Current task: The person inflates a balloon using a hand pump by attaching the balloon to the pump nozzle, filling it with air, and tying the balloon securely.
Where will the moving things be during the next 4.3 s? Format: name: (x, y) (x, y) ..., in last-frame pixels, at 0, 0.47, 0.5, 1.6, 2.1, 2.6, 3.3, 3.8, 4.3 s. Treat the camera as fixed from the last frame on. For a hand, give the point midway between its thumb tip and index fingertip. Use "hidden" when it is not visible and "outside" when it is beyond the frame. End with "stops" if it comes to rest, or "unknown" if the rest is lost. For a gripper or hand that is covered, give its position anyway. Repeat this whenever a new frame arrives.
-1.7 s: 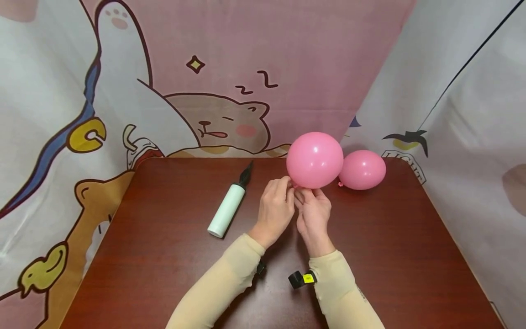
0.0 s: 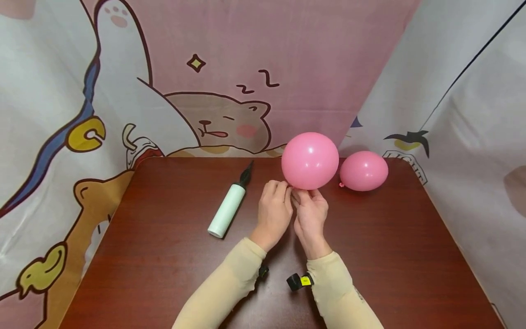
pink balloon: (310, 161) (307, 162) (306, 162) (308, 159) (305, 162) (295, 161) (283, 156) (289, 159) (300, 166)
left hand: (296, 188) (296, 194) (296, 194) (289, 185) (297, 189) (288, 187) (280, 181) (284, 185) (294, 194)
right hand: (302, 182) (302, 182) (302, 182) (303, 184) (299, 185) (290, 187) (292, 185) (297, 187) (303, 182)

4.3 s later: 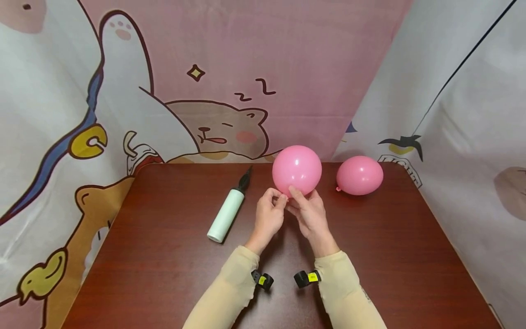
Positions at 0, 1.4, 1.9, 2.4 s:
pink balloon: (297, 170) (316, 169) (299, 174) (308, 172)
left hand: (291, 197) (293, 217) (297, 208) (285, 201)
right hand: (300, 185) (322, 177) (306, 186) (315, 183)

